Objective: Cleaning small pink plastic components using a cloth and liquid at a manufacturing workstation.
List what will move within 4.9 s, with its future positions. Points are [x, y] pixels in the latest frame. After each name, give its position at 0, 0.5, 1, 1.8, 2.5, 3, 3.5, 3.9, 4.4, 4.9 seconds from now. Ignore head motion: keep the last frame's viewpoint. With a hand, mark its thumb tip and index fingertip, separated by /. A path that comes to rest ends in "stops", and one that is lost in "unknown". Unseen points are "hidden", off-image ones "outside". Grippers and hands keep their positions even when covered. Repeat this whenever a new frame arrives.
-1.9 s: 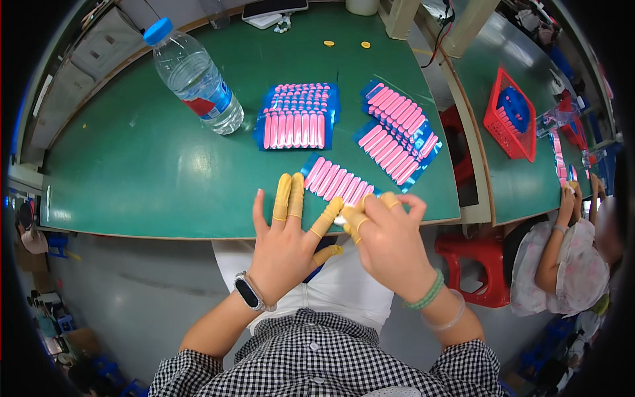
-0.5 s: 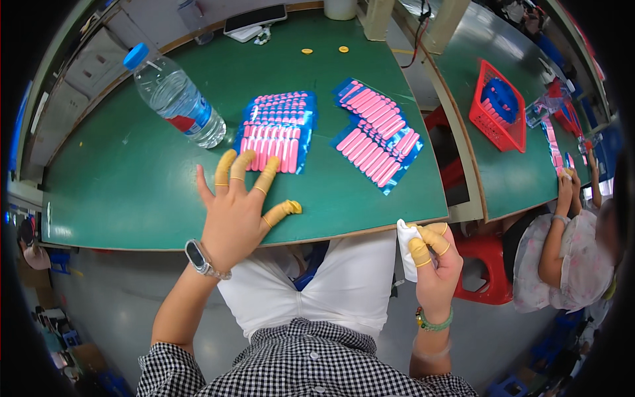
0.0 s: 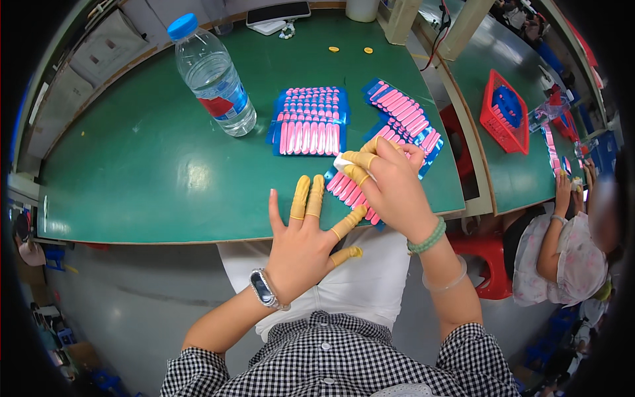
white cleaning cloth: [341, 163] [328, 183] [353, 166] [365, 171] [378, 180] [383, 182] [374, 210] [375, 220] [443, 247] [454, 252]
blue sheet of pink parts: [353, 194] [343, 175] [355, 193] [360, 195] [358, 193] [359, 191] [359, 189] [357, 188] [435, 195] [401, 112]
left hand: [357, 254]/[359, 212] [343, 243]/[355, 215] [344, 243]/[364, 220] [341, 244]/[358, 213] [341, 244]/[343, 199] [332, 242]/[356, 210] [333, 240]/[357, 210] [339, 242]/[357, 210] [411, 251]/[422, 204] [371, 155]/[364, 111]
right hand: [352, 176]/[347, 162] [344, 195]/[342, 189] [361, 179]/[360, 170] [376, 187]/[369, 178] [388, 191]/[386, 183] [394, 198]/[390, 188] [391, 220]/[386, 207] [383, 235]/[382, 220] [439, 245]/[445, 230] [455, 249]/[460, 237]

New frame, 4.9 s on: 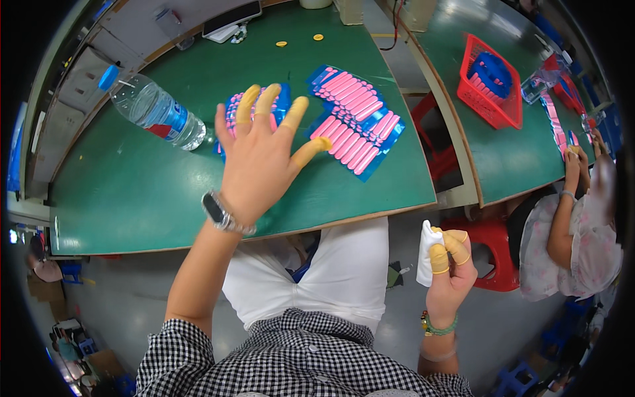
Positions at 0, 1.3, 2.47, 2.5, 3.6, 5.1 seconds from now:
white cleaning cloth: [427, 253] [272, 193] [302, 172] [304, 170] [324, 204] [408, 258]
blue sheet of pink parts: hidden [271, 179] [295, 198] [295, 198] [297, 197] [345, 92]
left hand: [319, 148]/[305, 103] [297, 242]/[318, 221] [297, 245]/[313, 219] [298, 246]/[310, 217] [298, 244]/[309, 214] [355, 137]/[333, 101]
right hand: [428, 250]/[434, 235] [287, 202]/[282, 192] [312, 195]/[312, 190] [316, 182]/[318, 177] [333, 226]/[330, 217] [407, 255]/[410, 242]

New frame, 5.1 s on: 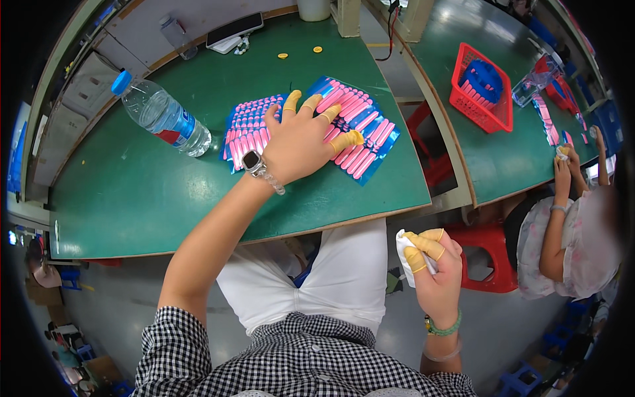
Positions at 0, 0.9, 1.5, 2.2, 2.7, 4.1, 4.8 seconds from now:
white cleaning cloth: [407, 256] [405, 254] [392, 251] [294, 170] [280, 176] [288, 184] [312, 166]
blue sheet of pink parts: [248, 149] [248, 149] [259, 145] [286, 196] [281, 197] [287, 196] [295, 195]
left hand: [354, 144]/[334, 110] [370, 100]/[362, 101] [289, 172]/[275, 135] [317, 258]/[314, 219] [316, 257]/[320, 223] [300, 248]/[314, 229] [302, 239]/[305, 206]
right hand: [405, 254]/[407, 241] [401, 249]/[406, 236] [389, 249]/[393, 234] [298, 180]/[297, 163] [296, 185]/[290, 175] [307, 196]/[301, 185] [324, 175]/[326, 172]

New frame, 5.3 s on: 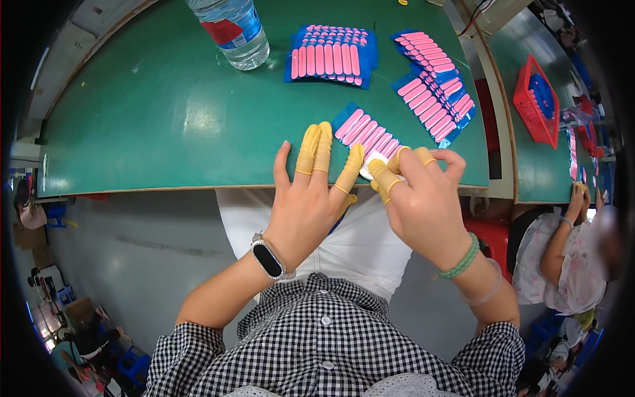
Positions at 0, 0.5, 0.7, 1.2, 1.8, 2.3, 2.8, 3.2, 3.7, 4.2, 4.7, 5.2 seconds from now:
white cleaning cloth: [371, 164] [404, 136] [394, 155] [405, 142] [409, 193] [488, 230] [481, 229] [427, 165] [337, 138] [339, 133] [342, 149] [388, 115]
blue sheet of pink parts: [369, 139] [373, 142] [374, 142] [372, 141] [376, 139] [467, 107] [425, 51] stops
blue sheet of pink parts: [325, 61] [325, 61] [325, 61] [325, 61] [325, 61] [325, 61] [325, 61] [350, 139] [351, 125] [351, 125] [354, 134] [374, 147]
left hand: [349, 197]/[355, 149] [344, 195]/[368, 154] [343, 197]/[370, 158] [342, 196]/[373, 163] [354, 197]/[370, 161] [452, 165]/[461, 118] [356, 82]/[351, 34] [347, 203]/[349, 149] [351, 205]/[375, 177] [347, 197]/[376, 176] [348, 195]/[379, 174] [352, 201]/[366, 158]
right hand: [393, 179]/[387, 169] [418, 163]/[418, 154] [411, 176]/[407, 164] [414, 163]/[416, 147] [405, 203]/[403, 183] [492, 227]/[494, 212] [486, 224]/[488, 212] [428, 162]/[430, 142] [356, 152]/[347, 136] [350, 152]/[345, 137] [357, 167]/[351, 155] [394, 131]/[394, 123]

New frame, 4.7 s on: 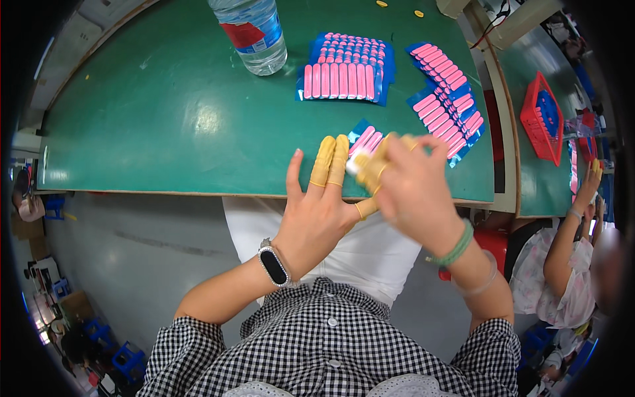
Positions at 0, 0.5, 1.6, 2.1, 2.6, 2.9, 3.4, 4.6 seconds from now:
white cleaning cloth: [357, 161] [403, 129] [386, 177] [412, 144] [394, 178] [408, 143] [412, 161] [457, 219]
blue sheet of pink parts: [369, 146] [388, 159] [385, 155] [384, 152] [387, 150] [383, 150] [384, 148] [423, 178]
left hand: [359, 204]/[391, 186] [363, 211]/[380, 170] [350, 210]/[370, 167] unknown
right hand: [372, 179]/[366, 167] [409, 145]/[409, 137] [395, 200]/[391, 190] [420, 163]/[421, 156] [404, 195]/[399, 180] [415, 167]/[413, 158] [417, 185]/[413, 173] [456, 214]/[461, 200]

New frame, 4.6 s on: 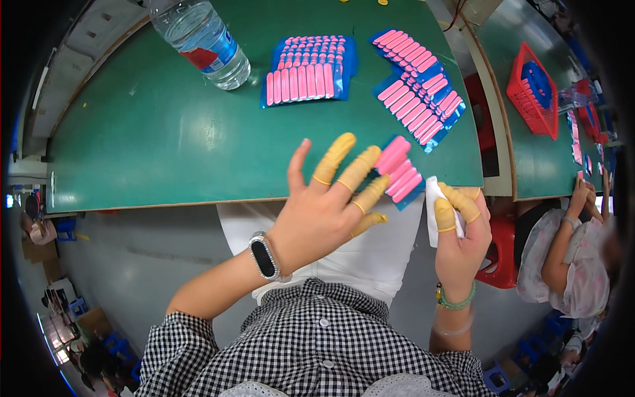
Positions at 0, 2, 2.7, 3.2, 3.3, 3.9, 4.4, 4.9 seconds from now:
white cleaning cloth: [436, 210] [443, 58] [487, 86] [459, 61] [481, 63] [484, 107] [470, 62] [454, 53]
blue sheet of pink parts: [397, 171] [420, 76] stops
left hand: [371, 223]/[382, 182] [403, 88]/[403, 45] [387, 68]/[422, 23] [394, 81]/[428, 37] [392, 72]/[426, 26] [391, 49]/[424, 10] [398, 90]/[426, 24] [396, 85]/[413, 33]
right hand: [434, 206]/[438, 190] [443, 32]/[425, 34] [491, 64]/[470, 55] [466, 35]/[442, 31] [493, 46]/[470, 37] [498, 90]/[482, 76] [483, 42]/[457, 33] [459, 30]/[436, 27]

